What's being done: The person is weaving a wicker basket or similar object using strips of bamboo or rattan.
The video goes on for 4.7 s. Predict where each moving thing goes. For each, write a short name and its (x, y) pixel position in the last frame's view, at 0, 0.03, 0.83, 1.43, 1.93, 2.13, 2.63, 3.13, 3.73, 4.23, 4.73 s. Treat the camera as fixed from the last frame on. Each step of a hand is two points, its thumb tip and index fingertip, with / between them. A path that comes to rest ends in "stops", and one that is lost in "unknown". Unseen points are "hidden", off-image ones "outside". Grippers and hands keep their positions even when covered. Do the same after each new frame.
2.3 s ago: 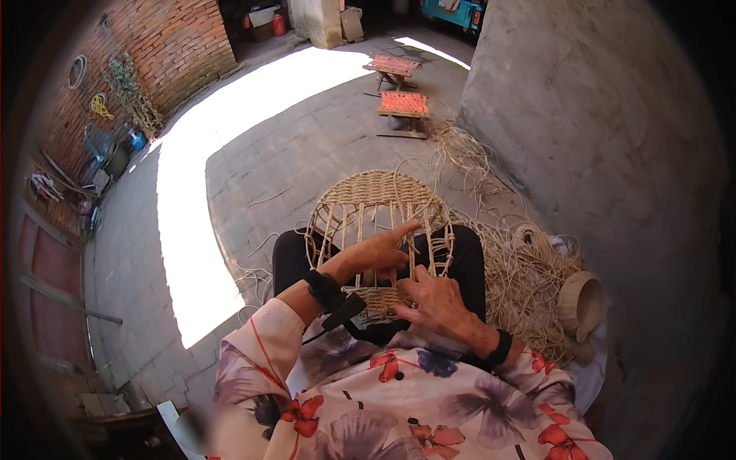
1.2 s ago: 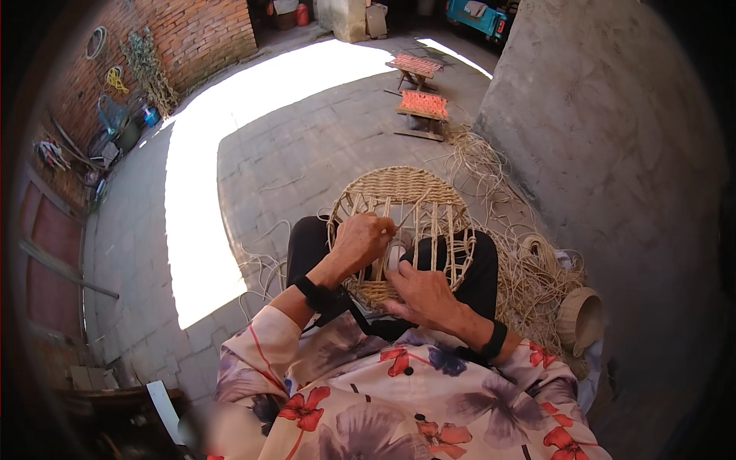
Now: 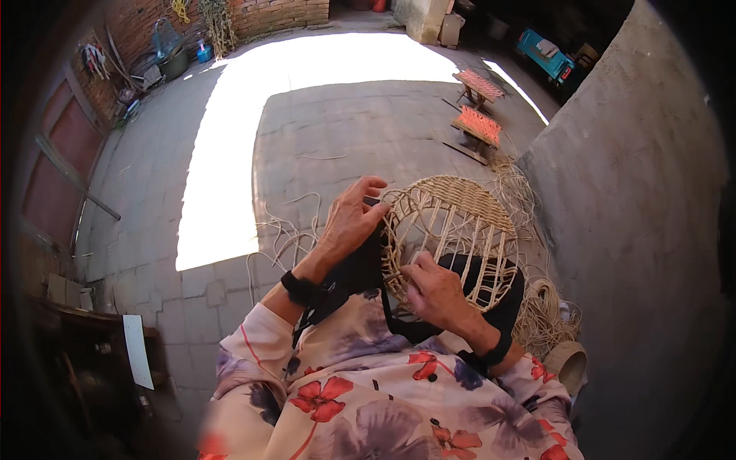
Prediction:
tan weaving strand: (403, 201) (410, 204) (394, 265) (326, 233) (332, 248) (334, 244) (331, 242) (340, 245) (343, 247) (346, 264) (340, 235)
left hand: (383, 208)/(387, 194) (379, 211)/(382, 197) (385, 281)/(385, 275) (266, 188)/(259, 216) (390, 282)/(382, 276) (393, 276)/(383, 269) (387, 273)/(379, 268) (382, 279)/(386, 276) (387, 293)/(379, 289) (321, 259)/(305, 256) (306, 202)/(294, 213)
right hand: (407, 290)/(404, 273) (409, 287)/(406, 273) (409, 276)/(404, 275) (432, 274)/(425, 267) (412, 283)/(407, 274) (411, 279)/(404, 270) (406, 276)/(400, 260) (402, 268)/(391, 253) (411, 263)/(401, 246) (400, 294)/(414, 274) (384, 283)/(387, 268)

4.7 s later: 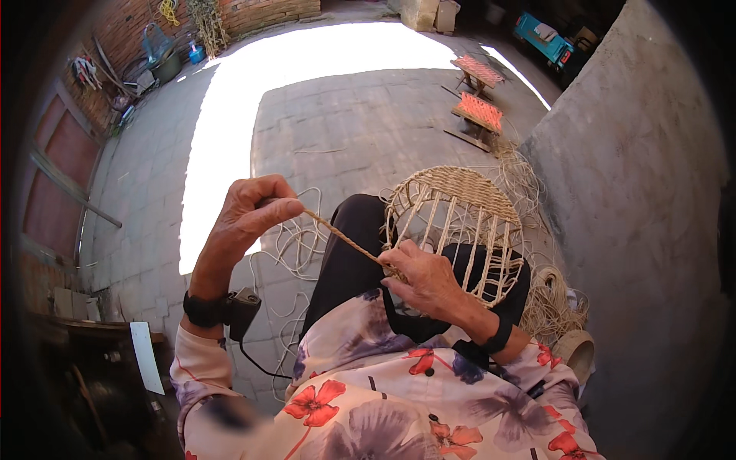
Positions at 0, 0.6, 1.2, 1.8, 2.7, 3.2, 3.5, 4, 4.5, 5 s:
tan weaving strand: (339, 235) (416, 260) (422, 253) (421, 216) (414, 216) (398, 252) (356, 235) (448, 242) (398, 224) (467, 248)
left hand: (300, 204)/(290, 214) (395, 265)/(398, 262) (395, 272)/(407, 265) (398, 266)/(395, 262) (387, 282)/(390, 275) (387, 260)/(370, 274) (319, 161)/(335, 171) (404, 265)/(400, 262) (402, 264)/(400, 264) (407, 289)/(399, 275)
right hand: (388, 281)/(390, 266) (435, 247)/(443, 257) (429, 240)/(441, 244) (402, 270)/(411, 270) (404, 265)/(400, 265) (417, 256)/(406, 247) (434, 208)/(426, 236) (473, 220)/(459, 233) (406, 250)/(413, 245) (472, 270)/(457, 277)

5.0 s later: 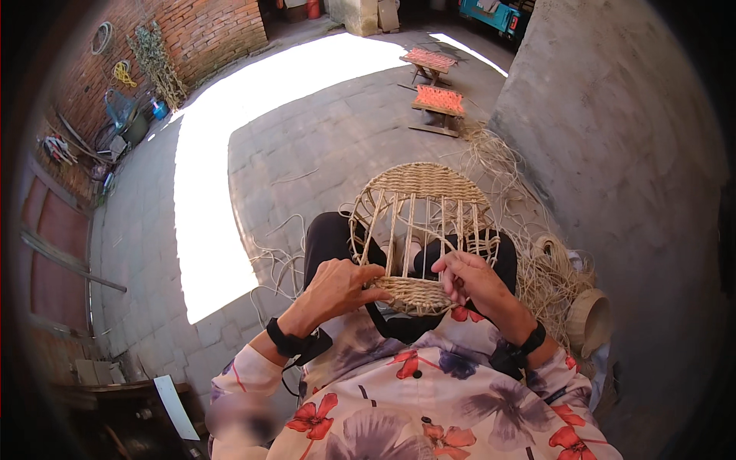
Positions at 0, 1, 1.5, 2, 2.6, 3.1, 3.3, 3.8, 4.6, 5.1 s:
tan weaving strand: (437, 239) (403, 236) (435, 241) (440, 240) (437, 245) (437, 243) (428, 235) (455, 237) (475, 275) (425, 244)
left hand: (386, 293)/(377, 281) (387, 248)/(392, 243) (381, 265)/(392, 251) (381, 268)/(384, 247) (373, 273)/(384, 253) (374, 271)/(385, 266) (383, 275)/(392, 267) (376, 300)/(375, 281) (431, 283)/(429, 278) (437, 280)/(432, 278)
right hand: (447, 260)/(435, 270) (416, 248)/(416, 240) (451, 277)/(434, 274) (449, 271)/(443, 248) (446, 272)/(438, 252) (451, 269)/(442, 259) (451, 267)/(442, 267) (466, 267)/(457, 278) (495, 264)/(485, 269) (437, 259)/(437, 250)

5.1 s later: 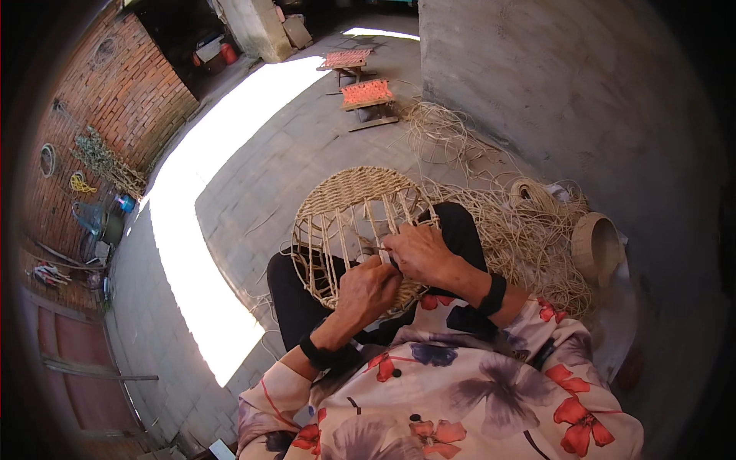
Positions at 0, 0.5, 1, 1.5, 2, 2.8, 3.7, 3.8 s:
tan weaving strand: (375, 247) (418, 245) (424, 273) (437, 274) (419, 273) (409, 255) (404, 266) (402, 266)
left hand: (396, 278)/(391, 278) (387, 282)/(385, 279) (420, 281)/(412, 269) (410, 275)/(412, 258) (412, 272)/(417, 244) (402, 269)/(414, 232) (397, 262)/(399, 254) (394, 261)/(397, 252)
right hand: (391, 257)/(389, 249) (433, 265)/(433, 253) (433, 270)/(437, 268) (455, 277)/(462, 274) (422, 283)/(425, 276) (420, 292)/(405, 276) (409, 276)/(413, 270) (408, 275)/(413, 271)

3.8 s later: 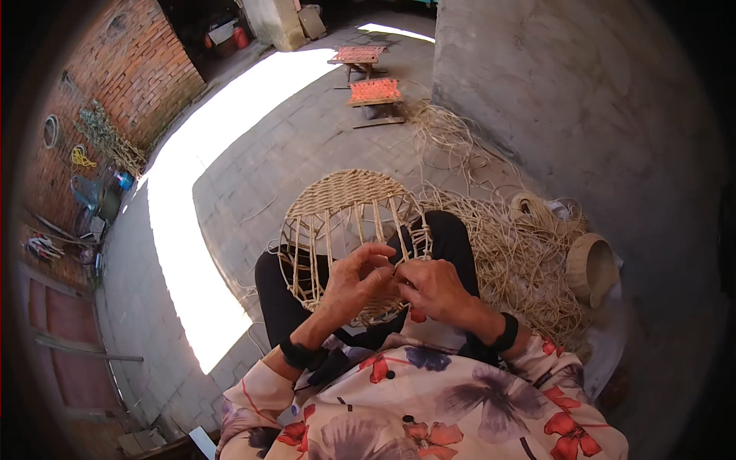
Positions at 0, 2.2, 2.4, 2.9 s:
left hand: (387, 269)/(390, 260) (346, 293)/(341, 292) (335, 288)/(332, 288) (307, 288)/(298, 287)
right hand: (399, 285)/(405, 281) (380, 298)/(375, 290) (467, 236)/(464, 230) (474, 295)/(472, 297)

